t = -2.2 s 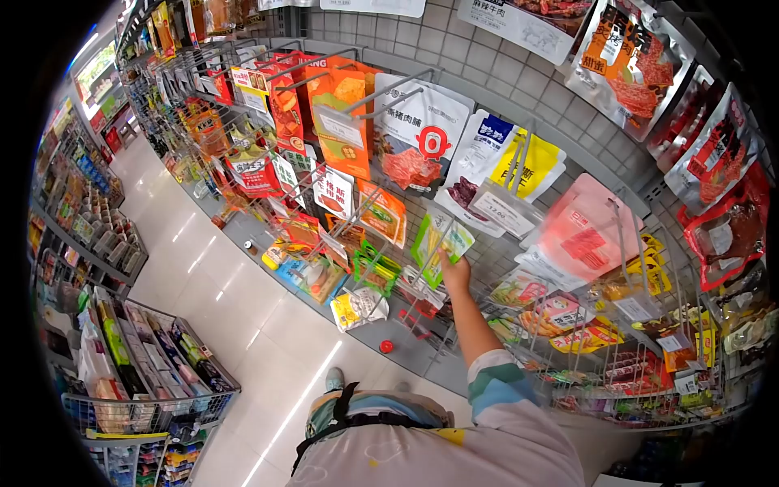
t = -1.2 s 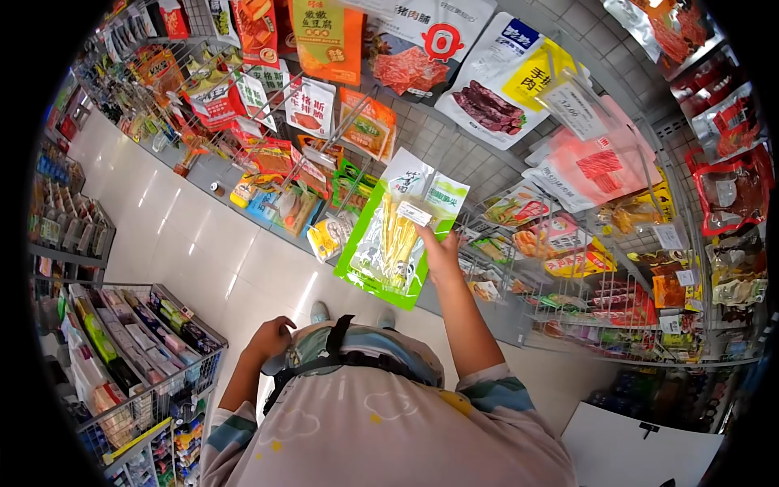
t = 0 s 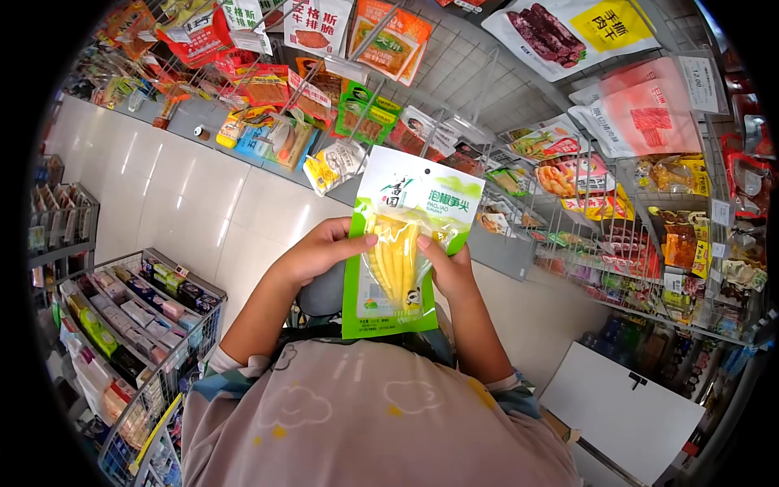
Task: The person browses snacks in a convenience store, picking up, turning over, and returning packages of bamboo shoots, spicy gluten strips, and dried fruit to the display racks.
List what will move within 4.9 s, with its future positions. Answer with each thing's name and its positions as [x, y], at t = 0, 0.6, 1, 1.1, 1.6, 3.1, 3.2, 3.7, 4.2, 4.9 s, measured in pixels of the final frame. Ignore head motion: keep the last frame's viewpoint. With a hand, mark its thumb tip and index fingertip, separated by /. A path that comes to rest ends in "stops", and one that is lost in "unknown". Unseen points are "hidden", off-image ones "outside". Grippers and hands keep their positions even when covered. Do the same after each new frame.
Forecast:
green and white bamboo shoot packet: [404, 243] [332, 259] [294, 259] [290, 259] [268, 262] [275, 252] [274, 251] [275, 243] [287, 247] [266, 237]
gray cloth: [321, 292] [256, 308] [228, 312] [224, 311] [212, 314] [219, 302] [219, 302] [226, 296] hidden hidden
left hand: [375, 240]/[385, 237] [293, 260]/[310, 255] [256, 268]/[275, 259] [251, 270]/[270, 261] [236, 275]/[253, 268] [244, 258]/[259, 260] [244, 255]/[258, 259] [247, 252]/[260, 257] [248, 261]/[256, 256] [247, 251]/[259, 242]
right hand: [419, 241]/[421, 214] [340, 279]/[346, 241] [297, 292]/[304, 245] [292, 293]/[299, 246] [266, 287]/[271, 246] [281, 266]/[292, 244] [280, 263]/[291, 242] [282, 256]/[292, 235] [290, 262]/[298, 233] [274, 239]/[281, 228]

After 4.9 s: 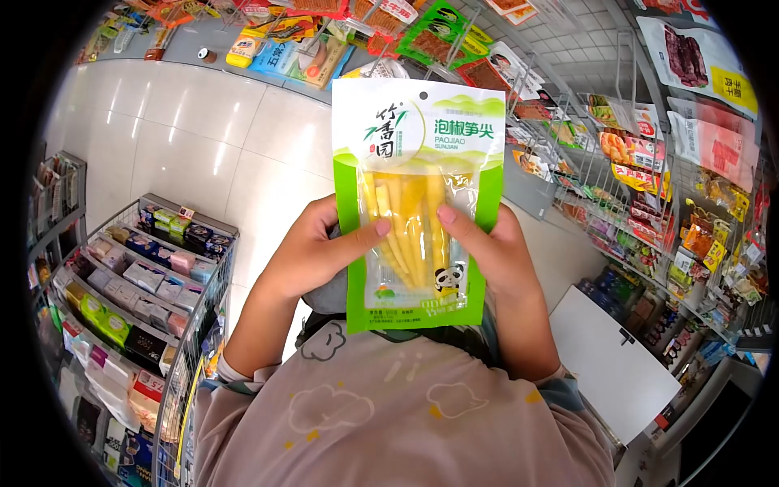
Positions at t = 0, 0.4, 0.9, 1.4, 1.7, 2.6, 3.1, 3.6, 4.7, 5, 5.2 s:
green and white bamboo shoot packet: [416, 205] [388, 170] [461, 176] [463, 189] [496, 207] [562, 295] [563, 319] [558, 328] [549, 337] stops
gray cloth: hidden [331, 280] [340, 294] [349, 308] [388, 320] [523, 373] [527, 387] [514, 395] [502, 403] stops
left hand: [385, 227]/[394, 209] [368, 208]/[376, 193] [426, 296]/[441, 229] [400, 265]/[400, 222] [436, 282]/[436, 264] [534, 342]/[530, 336] [537, 360]/[535, 354] [525, 368]/[522, 361] [514, 376]/[511, 373] stops
right hand: [444, 212]/[433, 190] [442, 196]/[475, 151] [495, 184]/[462, 160] [513, 196]/[478, 167] [539, 209]/[504, 182] [577, 294]/[569, 281] [576, 315]/[569, 305] [574, 325]/[568, 318] [569, 329]/[562, 319] stops

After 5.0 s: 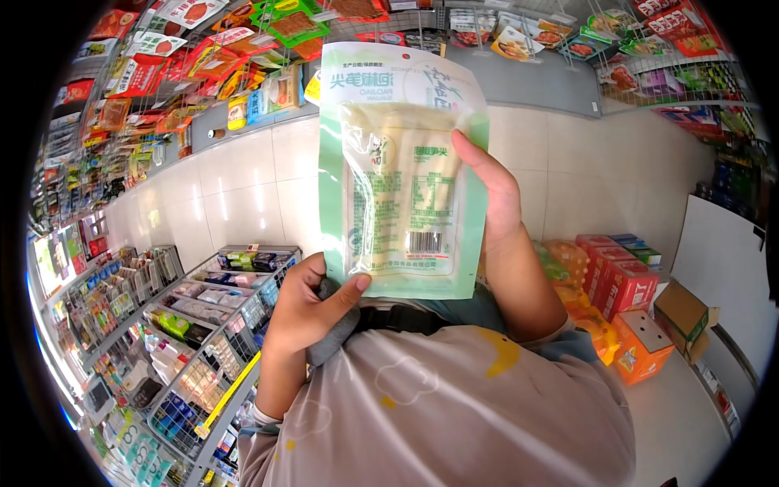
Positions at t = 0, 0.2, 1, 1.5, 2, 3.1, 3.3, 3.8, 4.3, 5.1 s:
green and white bamboo shoot packet: [403, 172] [403, 172] [399, 158] [417, 149] [428, 158] [414, 96] [385, 65] [305, 16] [296, 24] [279, 28]
gray cloth: [332, 334] [332, 333] [331, 326] [345, 323] [352, 320] hidden hidden [257, 156] [224, 136] [195, 147]
left hand: [365, 281]/[362, 272] [364, 279]/[361, 271] [363, 272]/[365, 251] [387, 270]/[389, 255] [387, 259]/[388, 252] [373, 223]/[335, 164] [378, 197]/[335, 111] [300, 57]/[323, 41] [267, 67]/[294, 46] [244, 74]/[271, 55]
right hand: [460, 138]/[419, 124] [461, 135]/[417, 126] [465, 120]/[418, 110] [487, 127]/[438, 115] [460, 157]/[439, 139] [424, 107]/[414, 106] [364, 102]/[372, 96] [308, 58]/[322, 15] [337, 9]/outside [272, 63]/[296, 37]

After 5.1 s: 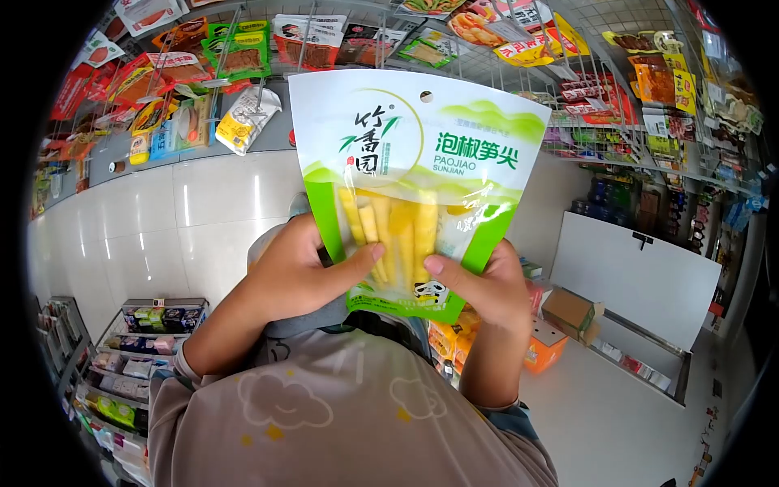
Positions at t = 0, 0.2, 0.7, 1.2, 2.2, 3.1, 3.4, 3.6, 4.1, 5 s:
green and white bamboo shoot packet: [408, 205] [411, 215] [391, 220] [380, 215] [386, 195] [392, 221] [396, 231] [396, 232] [384, 232] [324, 215]
gray cloth: [304, 319] [306, 327] [286, 332] [278, 329] [262, 321] [276, 338] [281, 341] [284, 343] [280, 345] [231, 343]
left hand: [376, 252]/[387, 226] [376, 261]/[386, 235] [356, 266]/[362, 241] unknown
right hand: [429, 264]/[428, 225] [427, 271]/[429, 228] [411, 273]/[421, 217] [404, 261]/[410, 208] [411, 216]/[408, 189] [404, 258]/[406, 211] [400, 274]/[403, 219] [396, 276]/[401, 219] unknown

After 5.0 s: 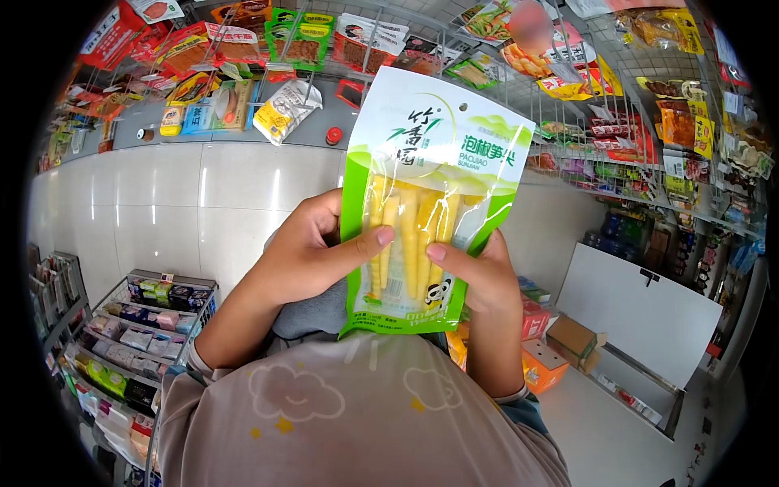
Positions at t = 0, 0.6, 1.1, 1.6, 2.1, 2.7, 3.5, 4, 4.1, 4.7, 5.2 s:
green and white bamboo shoot packet: [426, 205] [348, 189] [308, 188] [332, 191] [428, 227] [410, 308] [439, 361] [434, 349] [427, 344] [432, 293] [332, 133]
gray cloth: [310, 314] [268, 327] [260, 338] [285, 349] [373, 370] [388, 418] [437, 448] [497, 385] [507, 373] [553, 305] [312, 212]
left hand: [387, 236]/[395, 217] [327, 248]/[340, 215] [294, 250]/[302, 212] [321, 256]/[326, 228] [418, 276]/[415, 248] [408, 345]/[404, 320] [445, 397]/[416, 358] [433, 390]/[408, 343] [425, 386]/[404, 343] [424, 329]/[424, 296] [273, 124]/[334, 142]
right hand: [431, 249]/[430, 193] [360, 240]/[364, 177] [323, 244]/[323, 177] [353, 250]/[347, 180] [454, 278]/[434, 210] [437, 346]/[416, 293] [460, 333]/[412, 335] [457, 300]/[434, 290] [476, 301]/[460, 288] [562, 305]/[577, 285] [310, 277]/[302, 250]

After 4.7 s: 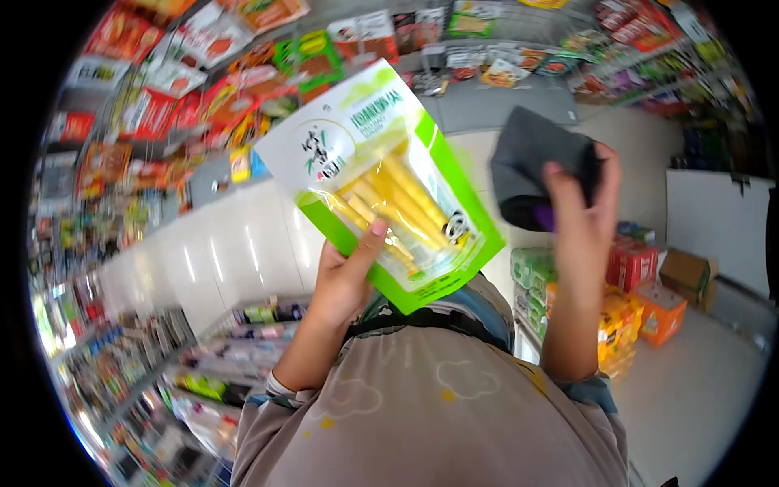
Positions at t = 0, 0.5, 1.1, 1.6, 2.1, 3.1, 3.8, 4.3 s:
green and white bamboo shoot packet: [381, 189] [279, 113] [255, 87] [173, 185] [176, 157] [317, 61] [321, 22] [321, 22]
gray cloth: [543, 170] [267, 156] [313, 176] [369, 203] [266, 171] [377, 72] [462, 38] [457, 39]
left hand: [377, 224]/[383, 198] [237, 120]/[278, 112] [248, 108]/[247, 90] [157, 159]/[184, 165] [163, 138]/[184, 152] [278, 43]/[292, 62] [287, 10]/[303, 25] [290, 9]/[301, 25]
right hand: [548, 164]/[568, 138] [271, 197]/[263, 180] [353, 170]/[327, 146] [376, 218]/[365, 200] [244, 187]/[267, 178] [358, 44]/[365, 63] [450, 14]/[446, 33] [445, 15]/[442, 35]

